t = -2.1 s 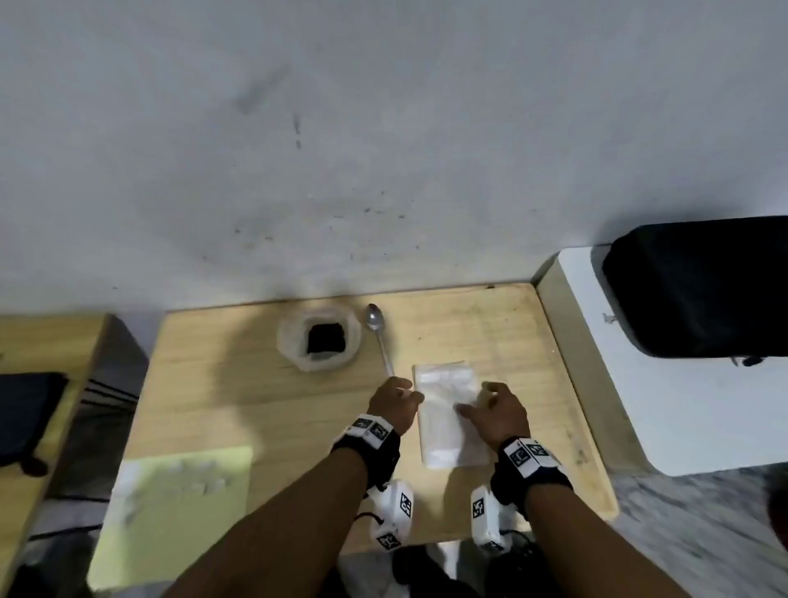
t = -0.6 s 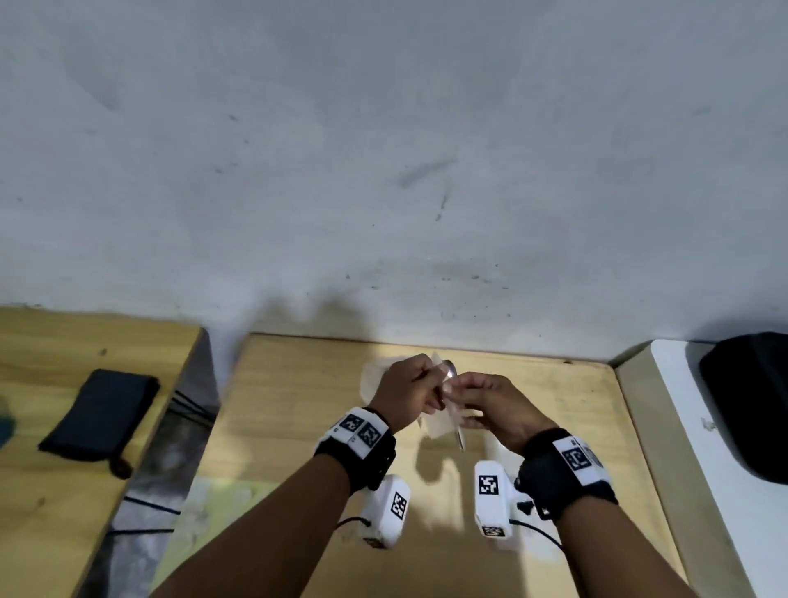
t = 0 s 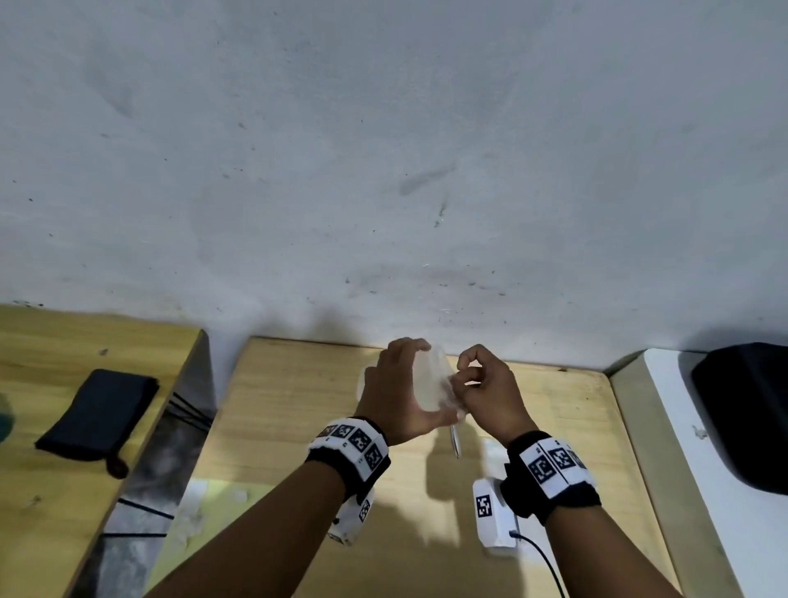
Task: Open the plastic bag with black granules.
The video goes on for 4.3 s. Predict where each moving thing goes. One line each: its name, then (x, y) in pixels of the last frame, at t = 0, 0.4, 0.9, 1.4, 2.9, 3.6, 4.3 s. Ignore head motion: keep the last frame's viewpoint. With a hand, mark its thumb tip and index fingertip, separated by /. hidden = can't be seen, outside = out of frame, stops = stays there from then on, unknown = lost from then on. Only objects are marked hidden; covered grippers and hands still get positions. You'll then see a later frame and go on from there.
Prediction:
metal spoon: (454, 434) (454, 434) (454, 434) (448, 397) (432, 383) (430, 401) (442, 394)
small clear zip bag: (431, 382) (435, 392) (413, 398) (402, 408) (368, 411) stops
left hand: (461, 416)/(431, 354) (445, 429)/(441, 350) (432, 421)/(408, 368) (421, 429)/(405, 374) (386, 427)/(370, 385) (387, 428)/(374, 383) (387, 435)/(370, 383)
right hand: (460, 385)/(461, 375) (453, 387)/(436, 380) (457, 404)/(461, 405) (453, 424)/(454, 434) (442, 383)/(451, 397) (434, 407)/(441, 413) (455, 398)/(461, 408)

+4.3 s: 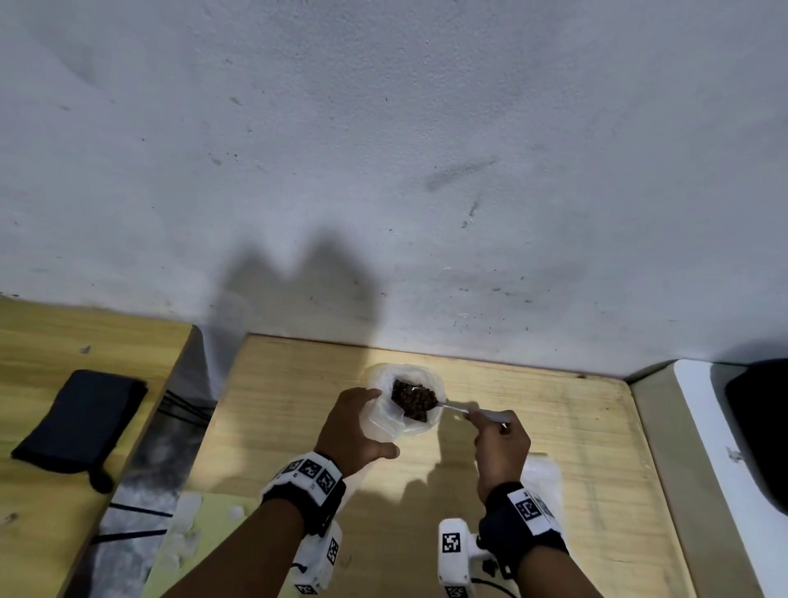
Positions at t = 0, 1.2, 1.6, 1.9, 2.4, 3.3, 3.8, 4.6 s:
metal spoon: (458, 409) (442, 400) (441, 401) (439, 403) (455, 400) (455, 402) (443, 409) (452, 398)
small clear zip bag: (379, 424) (377, 414) (374, 410) (375, 409) (375, 412) (377, 414) stops
left hand: (397, 453)/(378, 393) (394, 430)/(377, 390) (392, 425)/(377, 385) (394, 426)/(379, 386) (394, 433)/(376, 388) (394, 435)/(375, 388) stops
right hand: (471, 411)/(477, 422) (453, 407)/(467, 425) (456, 411)/(466, 426) (440, 411)/(458, 425) (474, 410)/(483, 415) (472, 401)/(481, 413) (461, 419)/(462, 422) (472, 406)/(478, 410)

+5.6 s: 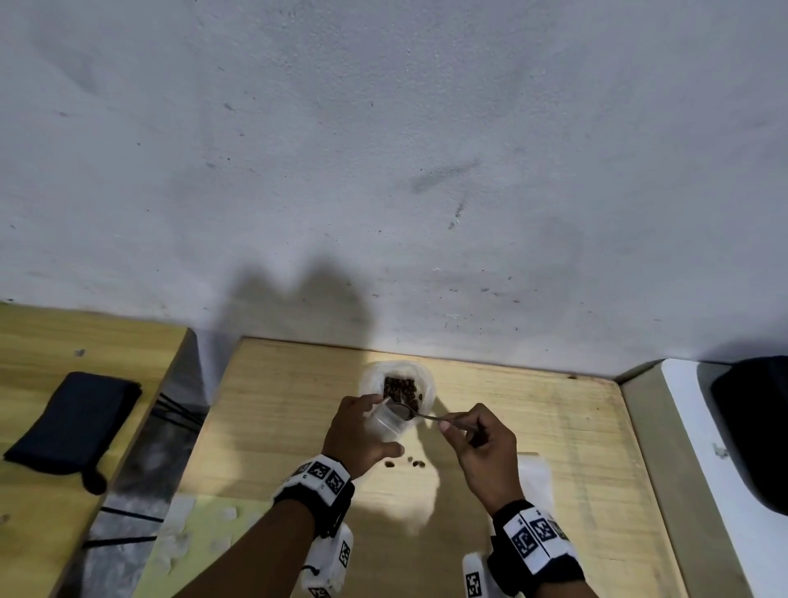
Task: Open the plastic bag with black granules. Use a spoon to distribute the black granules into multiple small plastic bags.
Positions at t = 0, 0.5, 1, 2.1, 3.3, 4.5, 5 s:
metal spoon: (431, 417) (442, 405) hidden (445, 428) stops
small clear zip bag: (385, 425) (379, 425) (388, 416) (411, 421) (415, 467) hidden (361, 590)
small clear zip bag: (536, 486) (536, 486) (536, 486) (536, 486) (536, 486) (536, 486) (554, 529)
left hand: (404, 451)/(383, 398) (399, 449)/(376, 393) (412, 441)/(392, 376) (404, 378)/(396, 389) (394, 441)/(394, 419) (408, 526)/(401, 517) (516, 496)/(500, 481)
right hand: (443, 425)/(454, 433) (461, 407)/(467, 422) (441, 425)/(432, 389) (423, 381)/(441, 394) (433, 455)/(427, 416) (483, 531)/(490, 509) (536, 500)/(555, 494)

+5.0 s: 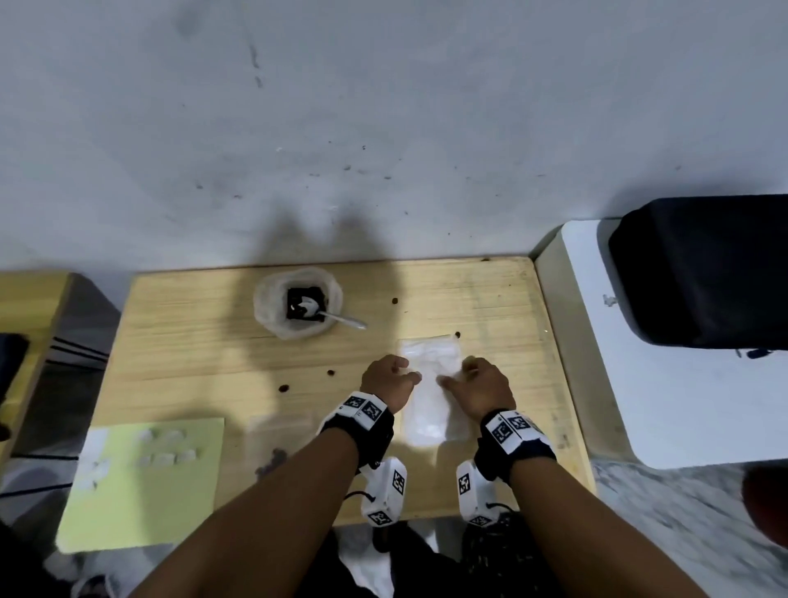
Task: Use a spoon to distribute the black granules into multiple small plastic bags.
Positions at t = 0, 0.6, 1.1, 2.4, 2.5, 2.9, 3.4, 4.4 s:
small clear zip bag: (432, 391) (435, 390) (399, 390) (325, 343) (332, 337) (325, 332) (328, 341) (279, 332)
left hand: (418, 374)/(408, 365) (412, 372)/(417, 361) (358, 347)/(374, 346) (289, 333)/(275, 356) (292, 335)/(266, 357) (330, 382)/(287, 287) (314, 384)/(295, 288) (267, 341)/(262, 308)
right hand: (439, 375)/(463, 367) (456, 372)/(465, 373) (413, 366)/(423, 333) (322, 340)/(320, 344) (334, 322)/(332, 329) (332, 328)/(318, 324) (327, 337)/(297, 334) (328, 318)/(356, 316)

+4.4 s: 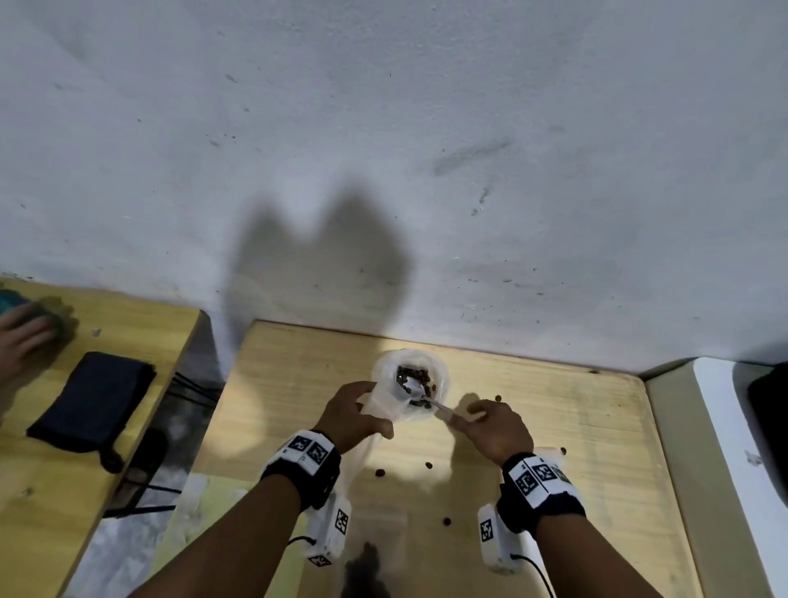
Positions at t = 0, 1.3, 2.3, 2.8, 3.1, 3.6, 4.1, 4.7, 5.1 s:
metal spoon: (438, 406) (448, 392) (456, 383) (467, 383) (449, 387) (444, 392) (449, 396) (464, 390) (441, 383)
small clear zip bag: (382, 409) (387, 399) (386, 400) (383, 399) (384, 397) (385, 396) (385, 397) (384, 394) (394, 395)
left hand: (394, 432)/(379, 387) (404, 418)/(396, 395) (400, 420)/(392, 384) (395, 420)/(388, 386) (393, 419)/(388, 387) (397, 417)/(389, 385) (396, 419)/(389, 382) (393, 417)/(386, 378) (399, 418)/(393, 378)
right hand: (445, 413)/(464, 412) (455, 399)/(468, 409) (468, 385)/(483, 395) (482, 388)/(495, 400) (460, 392)/(471, 403) (452, 403)/(468, 411) (457, 401)/(472, 406) (480, 404)/(496, 410) (457, 387)/(475, 394)

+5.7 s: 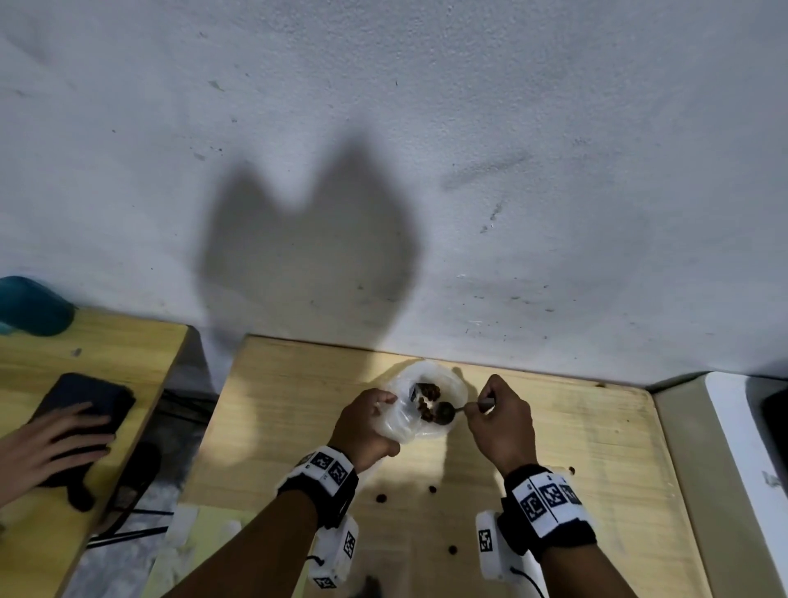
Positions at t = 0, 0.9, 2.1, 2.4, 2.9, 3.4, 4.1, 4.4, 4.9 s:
metal spoon: (463, 408) (463, 417) (451, 404) (479, 398) (443, 420) hidden hidden hidden hidden
small clear zip bag: (393, 423) (392, 417) (398, 417) (393, 417) (377, 423) (425, 468) (438, 442) (435, 444) (417, 480)
left hand: (396, 450)/(392, 400) (396, 446)/(393, 401) (404, 447)/(390, 397) (404, 451)/(388, 396) (396, 454)/(377, 400) (431, 427)/(415, 395) (414, 375)/(420, 395) (412, 377)/(420, 393) (385, 457)/(389, 429)
right hand: (471, 404)/(485, 407) (474, 423)/(489, 429) (462, 405)/(481, 413) (492, 407)/(508, 421) (461, 438)/(482, 425) (450, 425)/(478, 421) (462, 384)/(477, 404) (478, 385)/(505, 410) (448, 460)/(446, 449)

